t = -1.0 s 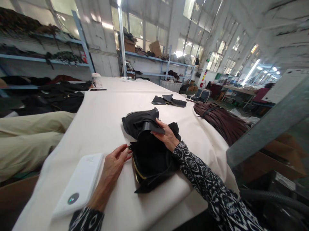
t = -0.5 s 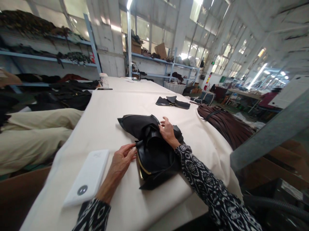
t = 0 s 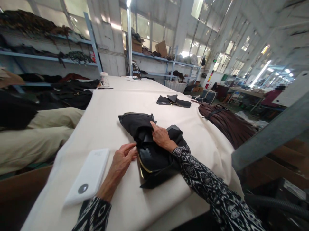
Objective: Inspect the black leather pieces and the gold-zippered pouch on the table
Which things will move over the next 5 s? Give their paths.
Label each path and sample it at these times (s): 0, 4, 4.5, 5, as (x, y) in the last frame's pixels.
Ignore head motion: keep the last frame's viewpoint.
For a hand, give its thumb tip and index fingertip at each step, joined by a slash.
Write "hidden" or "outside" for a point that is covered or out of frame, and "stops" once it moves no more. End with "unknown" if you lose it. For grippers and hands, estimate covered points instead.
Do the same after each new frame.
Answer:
black leather piece: (137, 124) (130, 128) stops
left hand: (139, 146)/(137, 144) (144, 152)/(147, 157) (150, 161)/(151, 155) (149, 160)/(152, 152)
right hand: (152, 132)/(150, 124) (155, 125)/(153, 129) (147, 129)/(148, 136) (142, 135)/(140, 135)

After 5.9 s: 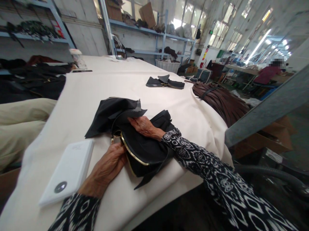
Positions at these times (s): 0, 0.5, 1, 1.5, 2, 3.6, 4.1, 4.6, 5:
black pouch with gold zipper: (145, 149) (145, 148) (144, 147) (134, 141) (138, 137) (136, 133) (131, 132) (136, 132) (137, 132)
left hand: (135, 149)/(137, 138) (135, 148)/(137, 137) (135, 146)/(135, 138) (117, 133)/(118, 129) (118, 138)/(115, 135) (110, 134)/(111, 142) unknown

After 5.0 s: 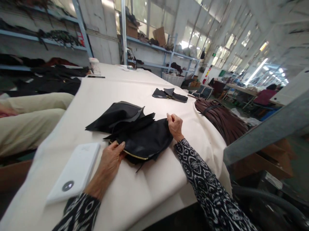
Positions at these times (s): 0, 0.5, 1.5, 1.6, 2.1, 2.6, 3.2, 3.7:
black pouch with gold zipper: (142, 140) (147, 145) (148, 144) (147, 146) (145, 147) (142, 148) (140, 141) (135, 143)
left hand: (129, 142)/(127, 140) (132, 141)/(135, 139) (140, 148)/(143, 148) (139, 149)/(143, 151) (135, 147)/(140, 146) unknown
right hand: (167, 115)/(168, 122) (136, 126)/(128, 123) (151, 119)/(150, 123) (150, 120)/(148, 124) (136, 132)/(132, 129) (121, 159)/(117, 127) (146, 129)/(139, 120) (142, 132)/(137, 129)

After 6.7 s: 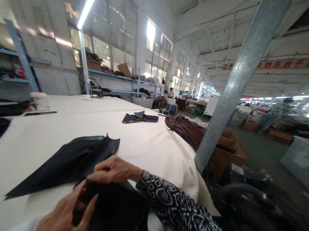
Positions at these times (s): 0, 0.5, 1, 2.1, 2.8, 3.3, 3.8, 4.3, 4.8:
black pouch with gold zipper: (116, 207) (114, 212) (112, 218) (111, 224) (115, 226) (113, 226) (111, 225) (110, 227) (117, 220)

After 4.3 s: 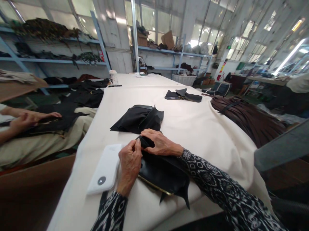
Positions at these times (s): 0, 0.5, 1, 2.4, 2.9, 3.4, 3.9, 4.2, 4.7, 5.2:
black pouch with gold zipper: (161, 171) (165, 169) (160, 180) (166, 172) (166, 156) (165, 157) (165, 158) (167, 155) (163, 162) (166, 164)
left hand: (140, 140)/(141, 148) (139, 141)/(143, 148) (141, 141)/(135, 128) (146, 147)/(147, 141) (144, 149)/(148, 144) (144, 148)/(147, 148) (144, 148)/(148, 149) (143, 149)/(147, 148) (142, 143)/(146, 138) (140, 143)/(140, 136)
right hand: (146, 148)/(140, 137) (151, 142)/(144, 136) (144, 143)/(138, 129) (137, 153)/(129, 140) (142, 144)/(134, 141) (142, 149)/(134, 147) (141, 145)/(135, 146) (143, 148)/(135, 144) (145, 138)/(140, 134) (145, 138)/(145, 140)

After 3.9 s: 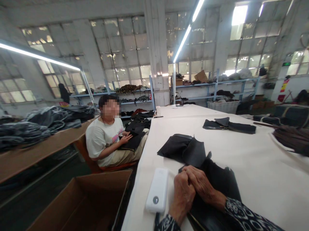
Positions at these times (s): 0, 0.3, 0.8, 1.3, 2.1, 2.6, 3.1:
black pouch with gold zipper: (215, 198) (217, 195) (213, 202) (216, 207) (214, 204) (210, 201) (211, 204)
left hand: (189, 179)/(193, 181) (189, 179)/(192, 179) (188, 172)/(192, 167) (186, 172)/(185, 165) (185, 170)/(185, 171) (186, 171)/(184, 171) (190, 173)/(185, 166)
right hand: (189, 174)/(182, 174) (190, 177)/(182, 172) (191, 167)/(185, 162) (189, 168)/(188, 170) (191, 162)/(191, 167) (195, 159)/(192, 158) (192, 163)/(190, 165)

